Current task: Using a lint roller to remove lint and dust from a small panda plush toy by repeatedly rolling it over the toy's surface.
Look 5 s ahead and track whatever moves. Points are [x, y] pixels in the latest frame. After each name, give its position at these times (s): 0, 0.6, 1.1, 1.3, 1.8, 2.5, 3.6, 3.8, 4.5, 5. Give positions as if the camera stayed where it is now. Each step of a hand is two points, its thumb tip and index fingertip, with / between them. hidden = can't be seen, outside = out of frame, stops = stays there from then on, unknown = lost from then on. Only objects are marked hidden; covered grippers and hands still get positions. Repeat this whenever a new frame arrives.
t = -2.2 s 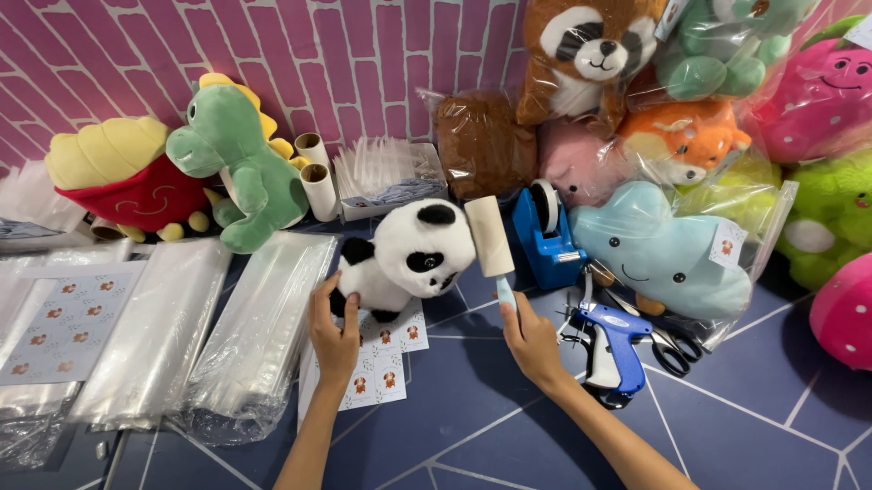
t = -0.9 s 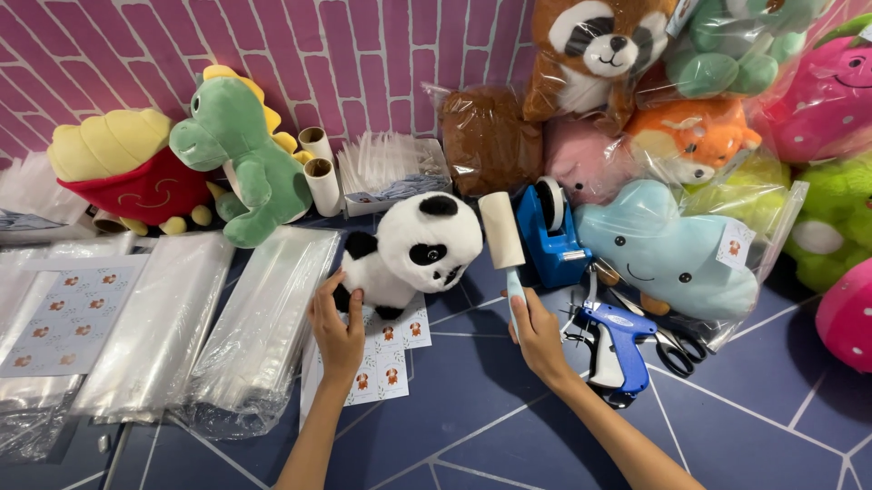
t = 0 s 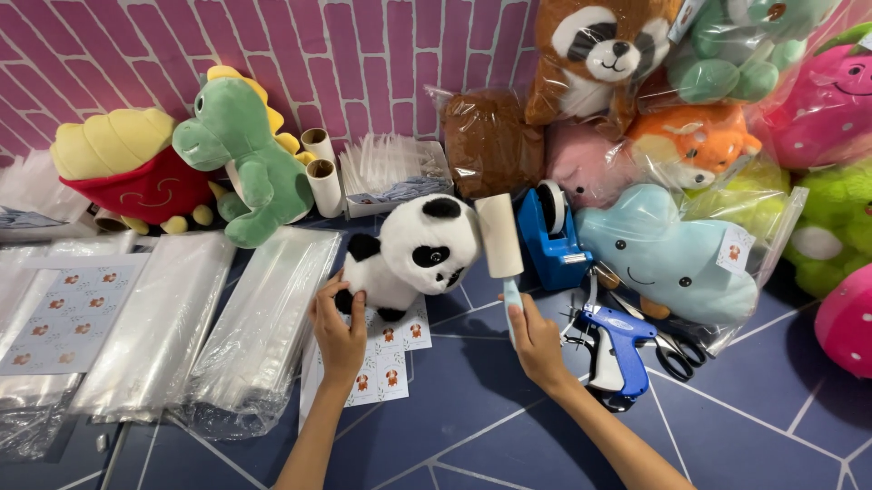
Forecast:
lint roller with light blue handle: [503, 250] [511, 246] [504, 250] [505, 250] [518, 247] [507, 247] [508, 256] [457, 280] [504, 248] [498, 248]
left hand: [361, 292]/[349, 287] [364, 293]/[352, 288] [372, 295]/[350, 285] [380, 295]/[349, 270] [391, 301]/[369, 276] [397, 308]/[377, 283] stops
right hand: [514, 306]/[502, 305] [520, 300]/[507, 297] [512, 304]/[502, 297] [513, 302]/[503, 299] [523, 303]/[511, 292] [517, 297]/[505, 291] [518, 314]/[508, 306] [492, 328]/[494, 316] [519, 300]/[511, 298] [514, 303]/[506, 298]

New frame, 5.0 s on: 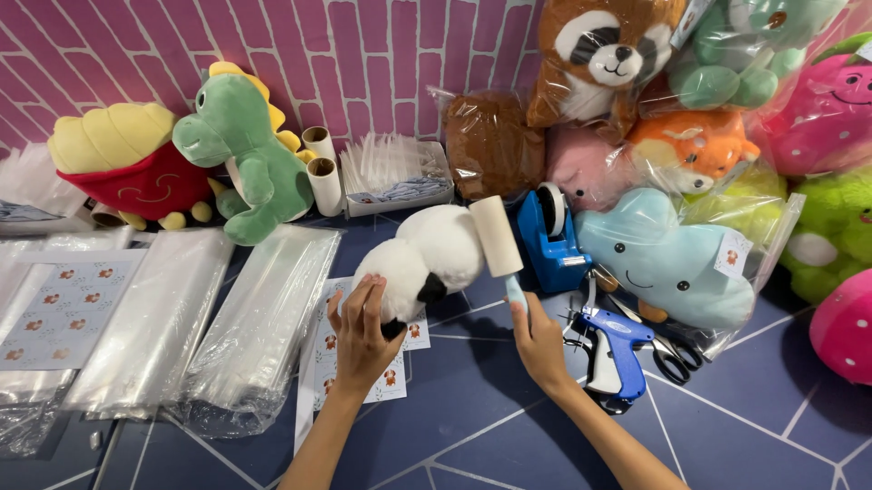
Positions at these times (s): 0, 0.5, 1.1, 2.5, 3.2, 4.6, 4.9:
black and white panda plush: [420, 263] [420, 260] [425, 260] [424, 260] [419, 257] [425, 273] [439, 272]
lint roller with light blue handle: [500, 250] [501, 251] [523, 242] [456, 281] [502, 250] [505, 256] [456, 296]
left hand: [402, 313]/[386, 283] [379, 315]/[394, 285] [383, 304]/[412, 288] [396, 306]/[411, 290] [398, 305]/[417, 290] [395, 336]/[356, 266] [411, 324]/[359, 263]
right hand: [515, 305]/[507, 301] [517, 308]/[508, 298] [532, 300]/[518, 292] [491, 328]/[491, 314] [517, 304]/[510, 295] [526, 309]/[511, 304] [489, 339]/[490, 327]

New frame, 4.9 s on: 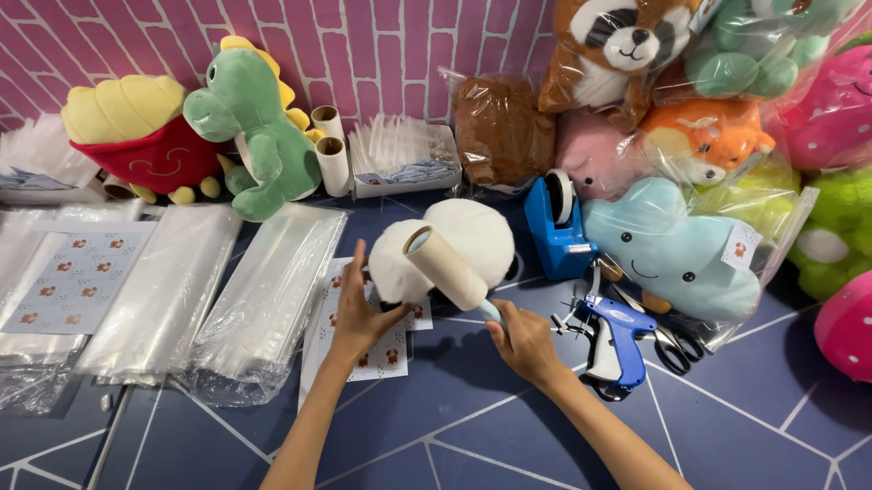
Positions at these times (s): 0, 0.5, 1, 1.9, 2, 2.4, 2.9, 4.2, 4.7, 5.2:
black and white panda plush: [440, 252] [449, 258] [437, 255] [423, 246] stops
lint roller with light blue handle: [456, 278] [468, 256] [500, 236] [437, 289] [466, 251] [445, 276] [485, 242] [441, 279] [436, 286] [452, 270]
left hand: [411, 302]/[361, 240] [429, 319]/[381, 241] [428, 316]/[388, 257] [425, 302]/[370, 254] [425, 305]/[369, 252] [425, 305]/[375, 249] [421, 311]/[378, 253] [416, 307]/[376, 253] stops
right hand: [488, 320]/[490, 309] [497, 309]/[501, 303] [517, 291]/[512, 291] [475, 320]/[479, 306] [492, 302]/[496, 292] [482, 316]/[487, 306] [506, 294]/[510, 290] [480, 318]/[485, 311] [477, 321]/[482, 312] [482, 317]/[491, 308]

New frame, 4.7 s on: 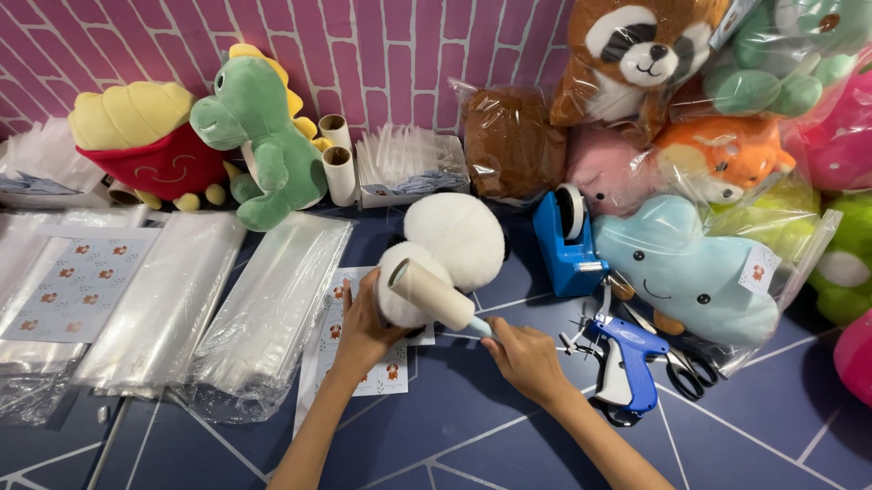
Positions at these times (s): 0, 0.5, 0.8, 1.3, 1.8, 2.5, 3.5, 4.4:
lint roller with light blue handle: [443, 301] [459, 284] [515, 251] [498, 257] [505, 254] [441, 302] [433, 321] [461, 284]
left hand: [422, 326]/[385, 271] [418, 325]/[380, 270] [421, 329]/[377, 272] [421, 326]/[374, 262] [425, 322]/[384, 268] [407, 312]/[391, 266] [410, 313]/[385, 267] [398, 319]/[387, 266]
right hand: [485, 339]/[490, 329] [490, 334]/[498, 325] [522, 308]/[519, 309] [513, 315]/[518, 310] [519, 311]/[518, 309] [483, 341]/[488, 323] [479, 355]/[483, 338] [491, 331]/[501, 323]

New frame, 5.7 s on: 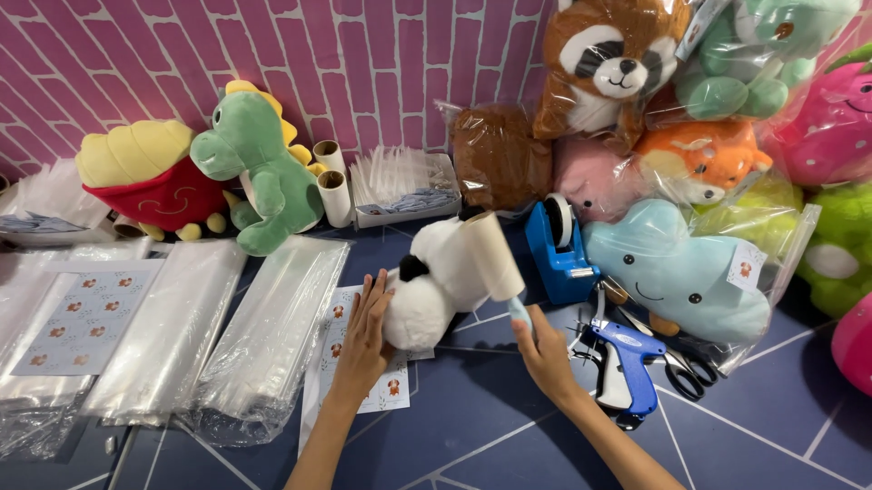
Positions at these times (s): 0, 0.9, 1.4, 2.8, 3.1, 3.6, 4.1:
lint roller with light blue handle: [499, 269] [500, 266] [484, 274] [477, 284] [465, 300] [487, 277] [475, 280]
left hand: [386, 333]/[396, 294] [392, 333]/[387, 281] [396, 334]/[379, 277] [405, 325]/[392, 281] [404, 322]/[391, 281] [401, 327]/[390, 281] [399, 328]/[376, 279]
right hand: [516, 322]/[515, 317] [516, 320]/[516, 320] [508, 326]/[513, 331] [502, 334]/[507, 323] [498, 341]/[503, 330] [511, 329]/[514, 319] [501, 331]/[508, 317]

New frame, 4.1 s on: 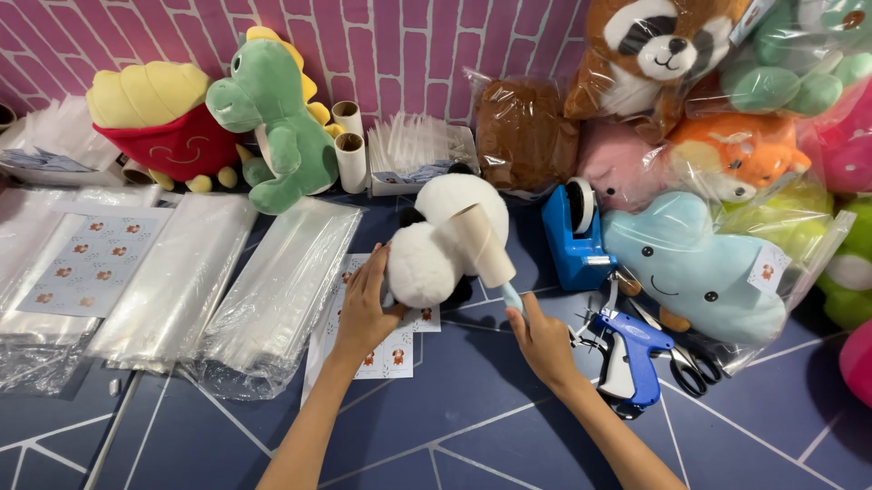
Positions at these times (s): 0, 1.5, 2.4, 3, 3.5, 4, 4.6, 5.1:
lint roller with light blue handle: [488, 259] [463, 280] [531, 238] [468, 276] [487, 268] [533, 237] [480, 265] [477, 260]
right hand: [510, 312]/[518, 299] [497, 325]/[504, 309] [538, 293]/[532, 301] [501, 323]/[509, 311] [513, 317]/[517, 309] [538, 294]/[535, 301] [506, 317]/[517, 302] [503, 311]/[516, 310]

